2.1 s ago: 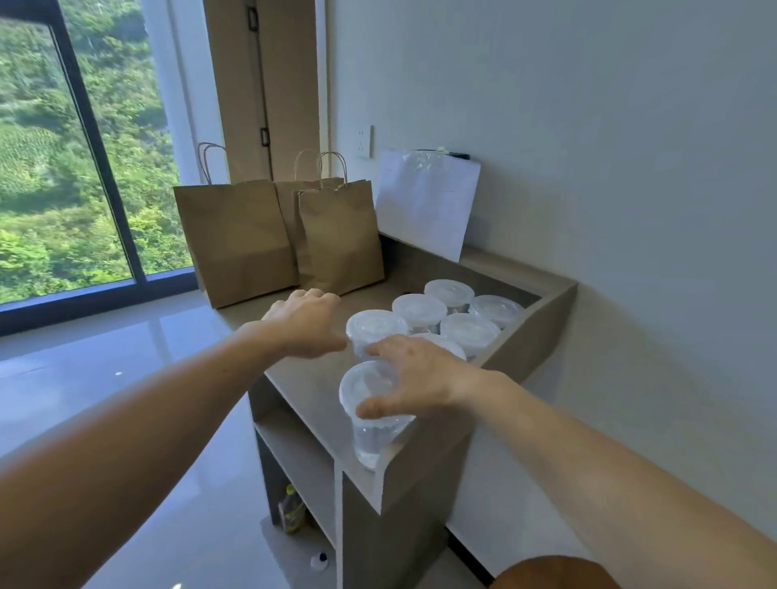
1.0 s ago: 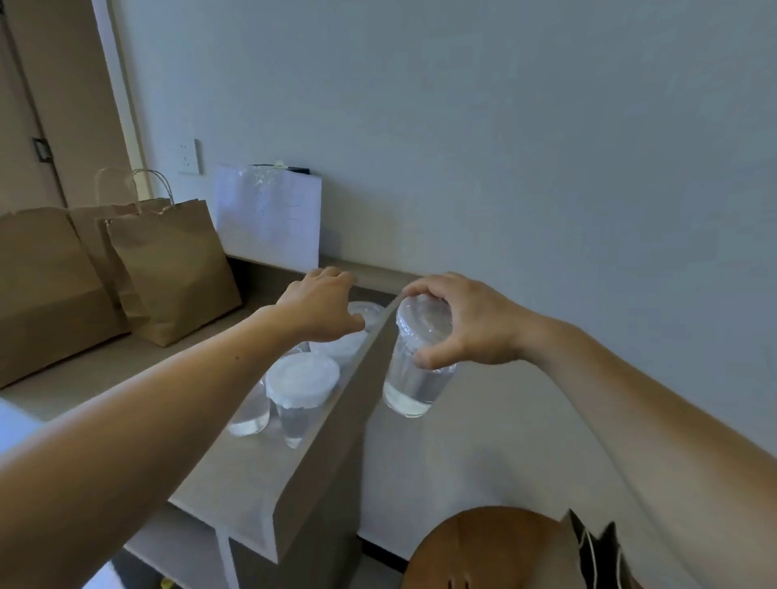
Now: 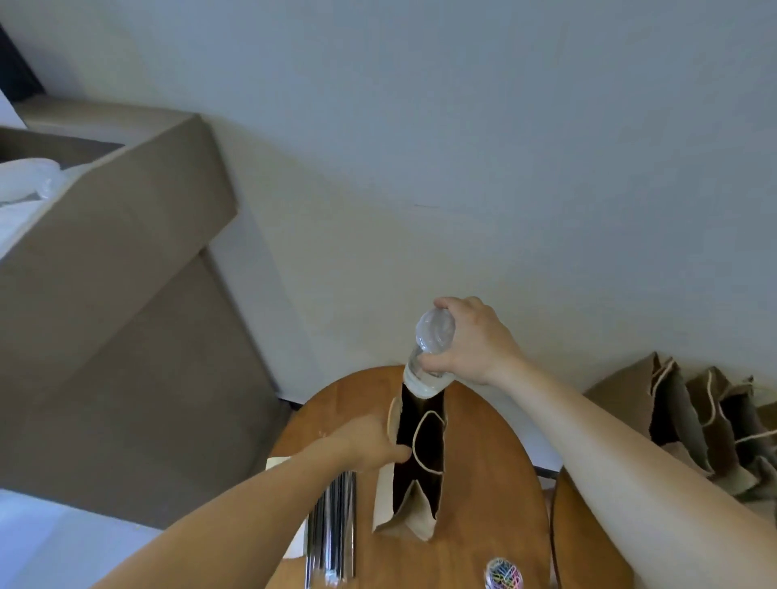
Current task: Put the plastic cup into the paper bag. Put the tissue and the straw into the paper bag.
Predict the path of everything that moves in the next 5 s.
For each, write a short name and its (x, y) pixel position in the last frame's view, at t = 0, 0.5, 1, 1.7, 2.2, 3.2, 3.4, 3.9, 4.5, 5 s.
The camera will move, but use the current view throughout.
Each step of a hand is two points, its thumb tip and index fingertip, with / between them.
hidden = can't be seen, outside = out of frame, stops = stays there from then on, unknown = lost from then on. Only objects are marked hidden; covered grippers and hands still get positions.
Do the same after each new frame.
clear lidded plastic cup: (429, 355) (431, 432) (410, 458) stops
white tissue: (287, 504) (287, 504) (287, 504) (287, 504) (287, 504) (287, 504) (287, 504) (277, 504) (277, 508) (271, 499)
left hand: (410, 453)/(392, 450) (381, 440)/(378, 455) (374, 441)/(372, 456) (362, 436)/(359, 454) (380, 463)/(369, 465) (261, 475)/(264, 466) (257, 478)/(261, 468) (256, 488)/(256, 483) (257, 492)/(260, 485) (266, 473)/(260, 482)
right hand: (423, 363)/(435, 300) (427, 459)/(414, 391) (409, 483)/(414, 430) (390, 476)/(393, 437) (405, 410)/(407, 415) (293, 503)/(307, 511) (305, 505)/(308, 512) (297, 504)/(297, 513) (304, 515)/(307, 522) (284, 490)/(292, 470)

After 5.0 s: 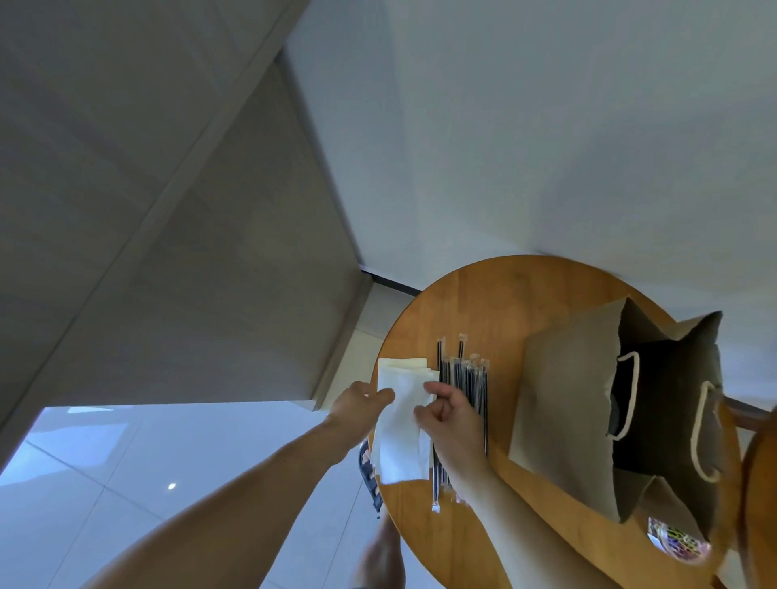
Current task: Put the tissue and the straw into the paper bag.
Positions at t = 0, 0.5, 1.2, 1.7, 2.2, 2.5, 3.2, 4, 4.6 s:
brown paper bag: (617, 415) (617, 415) (617, 415) (617, 415) (617, 415) (620, 419) (633, 417) (606, 418) (604, 408)
white tissue: (403, 423) (421, 399) (444, 348) (519, 283) outside outside (649, 386) (627, 441) hidden
wrapped black straw: hidden (479, 427) (483, 356) (530, 278) outside outside (631, 386) (636, 428) hidden
left hand: (391, 389)/(380, 392) (410, 377)/(412, 377) (429, 337)/(441, 333) (494, 274)/(510, 250) outside/(770, 206) (666, 484)/(628, 403) (591, 392)/(592, 386) (584, 403)/(597, 405) (703, 510)/(701, 454)
right hand: (414, 411)/(421, 387) (482, 422)/(486, 406) (476, 354)/(477, 353) (513, 281)/(548, 253) (749, 248)/outside outside (622, 406)/(608, 397) (650, 353)/(661, 332) (705, 375)/(637, 393)

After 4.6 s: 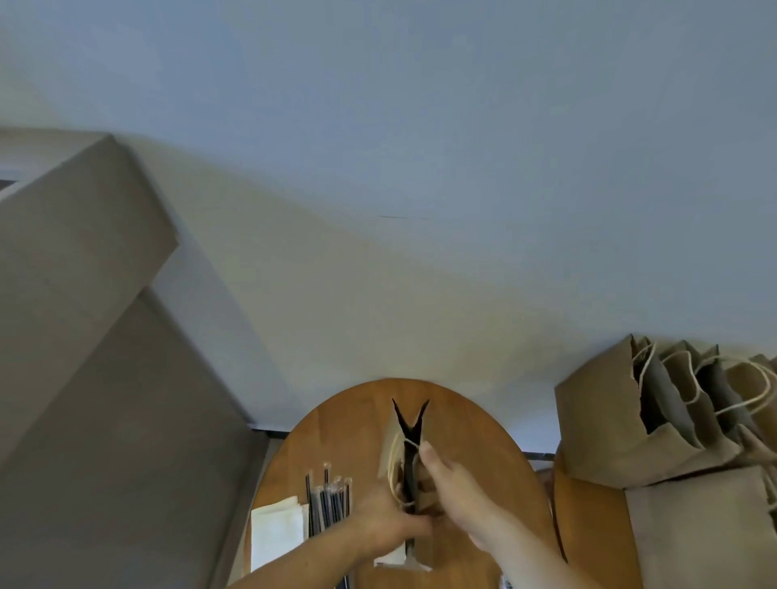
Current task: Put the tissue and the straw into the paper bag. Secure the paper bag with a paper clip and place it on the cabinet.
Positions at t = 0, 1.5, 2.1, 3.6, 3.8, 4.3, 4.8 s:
brown paper bag: (408, 486) (442, 483) (442, 483) (442, 485) (437, 486) (430, 486) (430, 483)
yellow paper clip: hidden hidden hidden (519, 552) (482, 514) (433, 444) hidden
left hand: (438, 532)/(439, 493) (421, 452)/(428, 453) (421, 456)/(427, 457) (425, 455)/(429, 461) (423, 453)/(424, 465) (426, 443)/(431, 443) (424, 435)/(430, 439)
right hand: (420, 438)/(401, 464) (521, 561)/(515, 562) outside/(515, 588) (520, 557)/(509, 543) (476, 523)/(472, 514) (439, 449)/(431, 444) (432, 435)/(417, 431)

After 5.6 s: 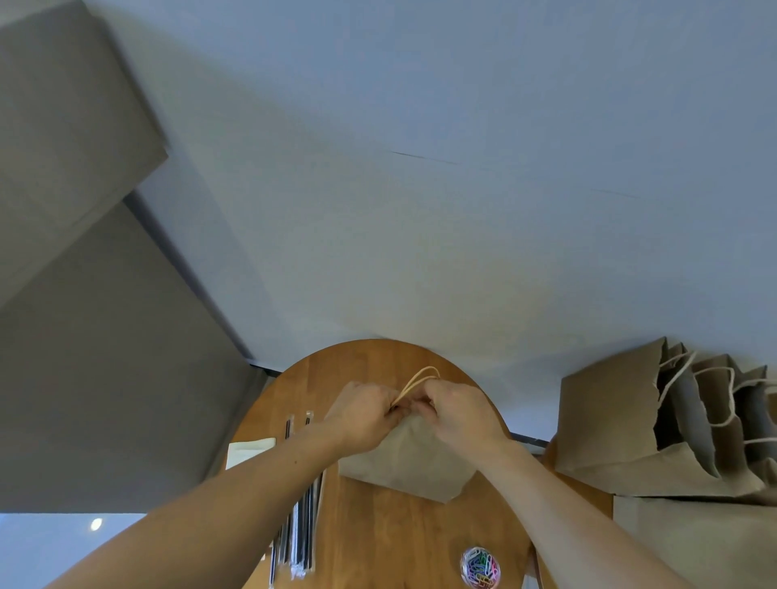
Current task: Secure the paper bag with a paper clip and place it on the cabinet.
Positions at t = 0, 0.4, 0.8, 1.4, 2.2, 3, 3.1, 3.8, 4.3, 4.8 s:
left hand: (405, 402)/(401, 417) (406, 403)/(416, 410) (404, 404)/(403, 418) (405, 406)/(403, 419) (405, 404)/(389, 422) (405, 402)/(403, 410) (405, 402)/(402, 411) (405, 399)/(408, 407) (396, 411)/(396, 416) (400, 406)/(397, 415)

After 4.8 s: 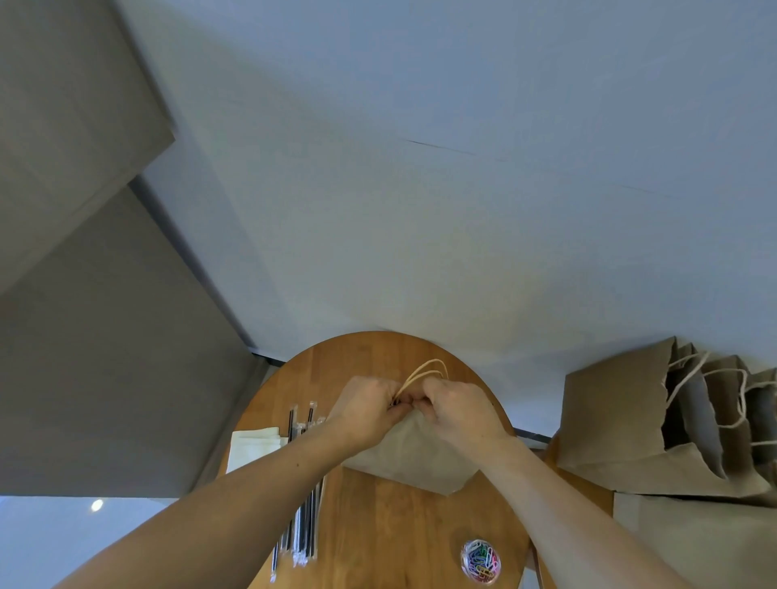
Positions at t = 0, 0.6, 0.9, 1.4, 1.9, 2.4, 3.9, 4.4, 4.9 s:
right hand: (415, 396)/(405, 394) (422, 401)/(412, 400) (426, 388)/(427, 385) (418, 396)/(406, 395) (421, 393)/(416, 393) (420, 397)/(414, 394) (412, 389)/(402, 391) (412, 392)/(406, 389) (409, 398)/(408, 397)

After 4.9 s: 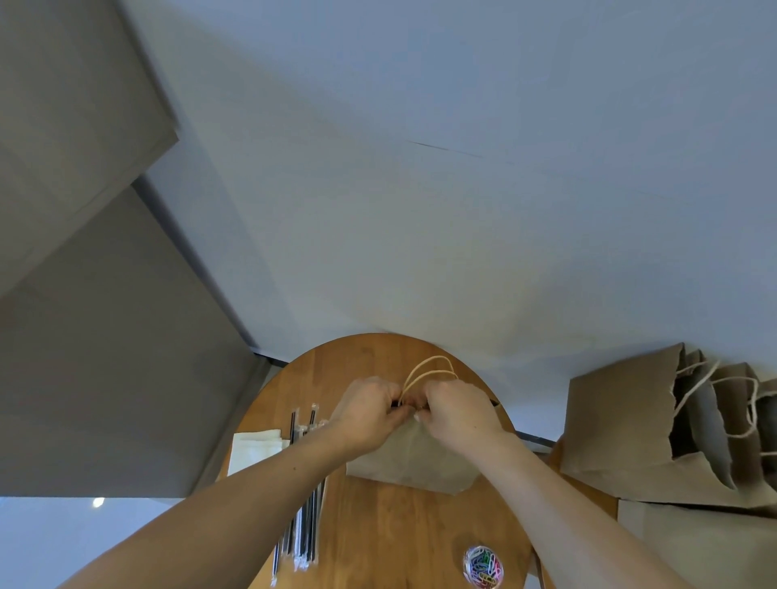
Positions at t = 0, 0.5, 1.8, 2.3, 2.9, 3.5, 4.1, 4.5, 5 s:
brown paper bag: (413, 447) (415, 450) (413, 454) (192, 543) hidden hidden outside outside hidden
yellow paper clip: hidden hidden (410, 409) (205, 383) hidden hidden hidden hidden hidden
left hand: (408, 403)/(403, 411) (410, 407)/(406, 417) (349, 420)/(346, 431) (62, 431)/(69, 439) unknown
right hand: (413, 403)/(411, 402) (419, 405)/(415, 408) (471, 429)/(475, 427) (353, 393)/(362, 403) unknown

